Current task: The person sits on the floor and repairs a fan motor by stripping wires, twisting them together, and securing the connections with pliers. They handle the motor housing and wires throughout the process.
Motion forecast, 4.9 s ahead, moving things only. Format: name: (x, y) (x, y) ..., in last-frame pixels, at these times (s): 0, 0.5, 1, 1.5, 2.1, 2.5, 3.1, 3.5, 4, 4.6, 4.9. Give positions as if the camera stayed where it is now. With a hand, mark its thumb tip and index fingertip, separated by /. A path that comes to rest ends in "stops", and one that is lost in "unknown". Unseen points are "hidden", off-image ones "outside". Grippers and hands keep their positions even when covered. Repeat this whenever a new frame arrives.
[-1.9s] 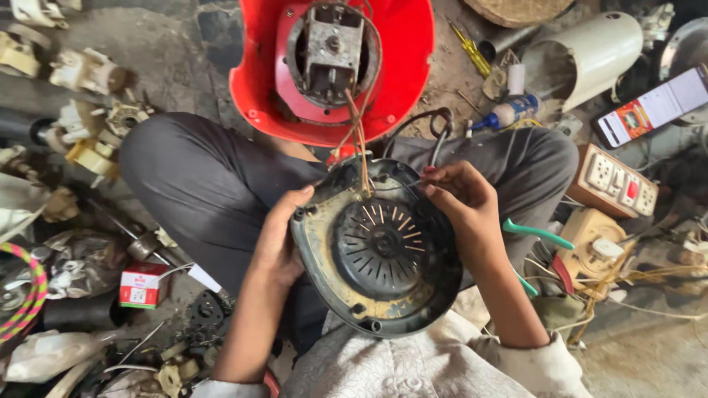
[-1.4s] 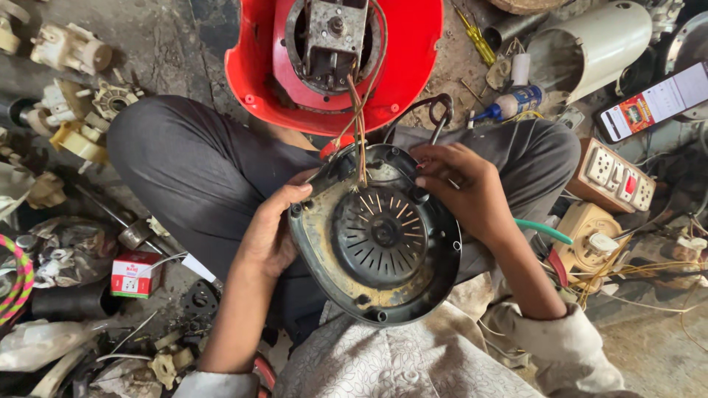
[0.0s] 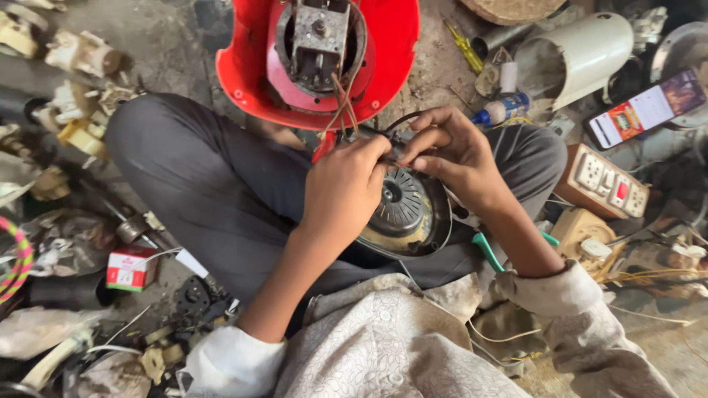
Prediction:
black power cord with red and black wire ends: (398, 161) (401, 172) (407, 169) (406, 162) (396, 167) (411, 165) (410, 166) (411, 158) (421, 160) (416, 157) (430, 155)
left hand: (385, 165)/(385, 153) (402, 187)/(390, 169) (398, 171)/(382, 168) (410, 152)/(404, 158) (378, 183)/(369, 181) (409, 179)/(394, 180) (412, 183)/(406, 154) (407, 157)/(418, 137) (403, 174)/(408, 163) (404, 143)/(404, 136) (415, 154)/(409, 129)
right hand: (416, 165)/(419, 126) (410, 184)/(412, 151) (413, 185)/(417, 162) (410, 180)/(416, 163) (426, 169)/(410, 156) (429, 171)/(420, 157) (424, 173)/(423, 155) (426, 171)/(430, 153) (436, 154)/(433, 146) (434, 172)/(430, 161) (442, 167)/(443, 159)

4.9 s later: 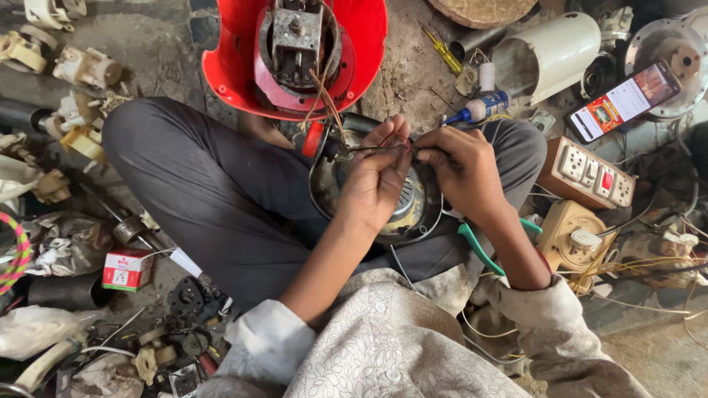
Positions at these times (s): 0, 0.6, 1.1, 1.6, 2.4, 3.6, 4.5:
left hand: (396, 147)/(389, 123) (383, 163)/(392, 162) (393, 144)/(387, 135) (379, 146)/(375, 128) (392, 151)/(389, 142) (400, 133)/(409, 145) (406, 108)/(408, 128)
right hand: (420, 156)/(420, 147) (421, 157)/(419, 148) (417, 162)/(414, 153) (418, 164)/(414, 144) (436, 88)/(447, 93) (417, 138)/(413, 120) (384, 153)/(373, 137)

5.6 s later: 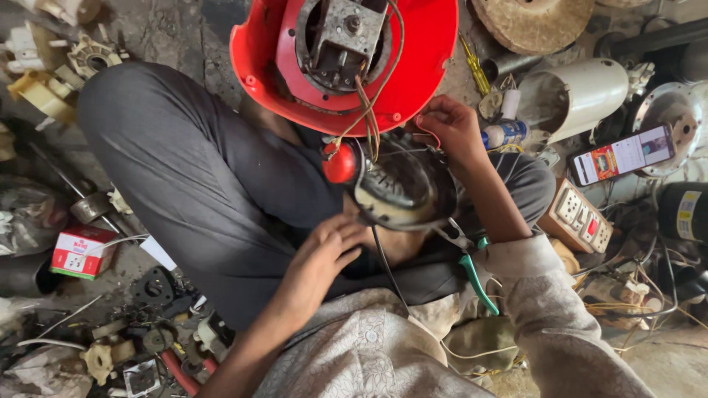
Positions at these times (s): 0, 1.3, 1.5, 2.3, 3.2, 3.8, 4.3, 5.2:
black vented base cover: (403, 184) (359, 226) (359, 224) (358, 222) (361, 220) (355, 218) (355, 221) (360, 217)
black power cord with red and black wire ends: (425, 135) (405, 167) (406, 169) (400, 169) (400, 169) (392, 168) (400, 158) (400, 159)
left hand: (333, 231)/(355, 219) (341, 163)/(376, 158) (344, 161)/(378, 153) (346, 160)/(380, 148) (349, 158)/(377, 145) (347, 159)/(376, 147) (348, 144)/(377, 128) (344, 149)/(375, 136)
right hand: (407, 107)/(407, 97) (423, 160)/(421, 156) (425, 160)/(425, 160) (413, 167)/(415, 160) (408, 162)/(409, 157) (395, 162)/(400, 159) (415, 161)/(417, 148) (409, 160)/(409, 153)

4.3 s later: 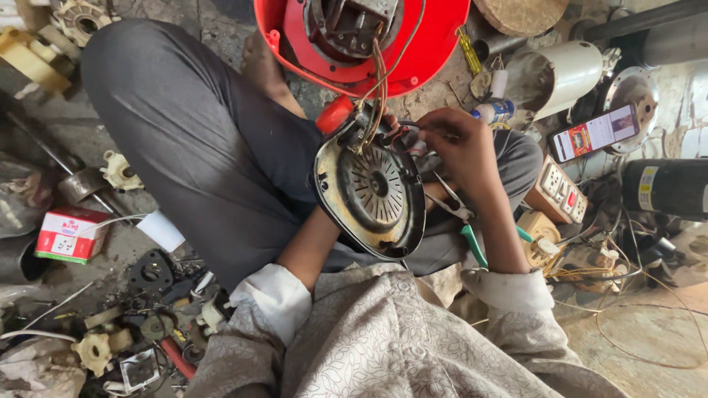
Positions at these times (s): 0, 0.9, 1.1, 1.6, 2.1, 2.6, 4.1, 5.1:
black vented base cover: (372, 186) (372, 185) (371, 185) (371, 184) (372, 185) (373, 187) (397, 188) (397, 188)
green-handled long-nose pliers: (466, 220) (466, 220) (466, 220) (466, 220) (466, 220) (466, 220) (466, 220) (449, 192)
black power cord with red and black wire ends: (405, 129) (404, 130) (406, 129) (402, 129) (400, 132) (403, 131) (450, 122) (439, 105)
left hand: (362, 110)/(389, 95) (353, 119)/(384, 106) (352, 121)/(383, 109) (349, 122)/(382, 111) (348, 120)/(383, 109) (344, 121)/(382, 111) (442, 122)/(445, 111) (435, 101)/(439, 93)
right hand: (419, 133)/(422, 119) (414, 132)/(413, 125) (416, 136)/(414, 127) (418, 134)/(409, 125) (410, 135)/(417, 126) (416, 138)/(431, 91) (459, 142)/(498, 98) (427, 222)/(430, 197)

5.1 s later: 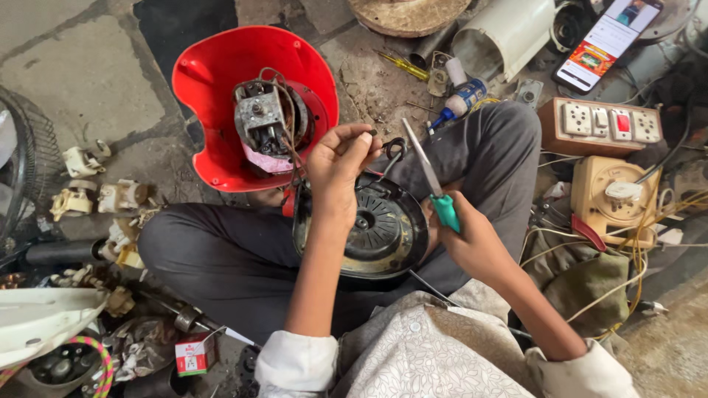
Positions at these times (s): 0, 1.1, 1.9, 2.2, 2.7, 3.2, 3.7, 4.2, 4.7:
green-handled long-nose pliers: (439, 197) (421, 178) (412, 181) (412, 181) (422, 179) (482, 191) (484, 202) stops
black power cord with red and black wire ends: (374, 137) (364, 147) (347, 139) (345, 138) (353, 142) (377, 158) (381, 169) (386, 169) (383, 147)
left hand: (367, 137)/(368, 128) (360, 151)/(362, 142) (346, 152)/(350, 144) (345, 152)/(347, 142) (351, 150)/(353, 142) (370, 162)/(369, 154) (371, 178)/(373, 168) (379, 176)/(381, 162) (285, 292)/(302, 278)
right hand: (445, 231)/(436, 207) (430, 203)/(443, 166) (422, 202)/(428, 178) (423, 202)/(429, 180) (428, 204)/(437, 173) (462, 199)/(469, 169) (387, 181)/(393, 170) (396, 176)/(400, 169) (381, 135)/(378, 133)

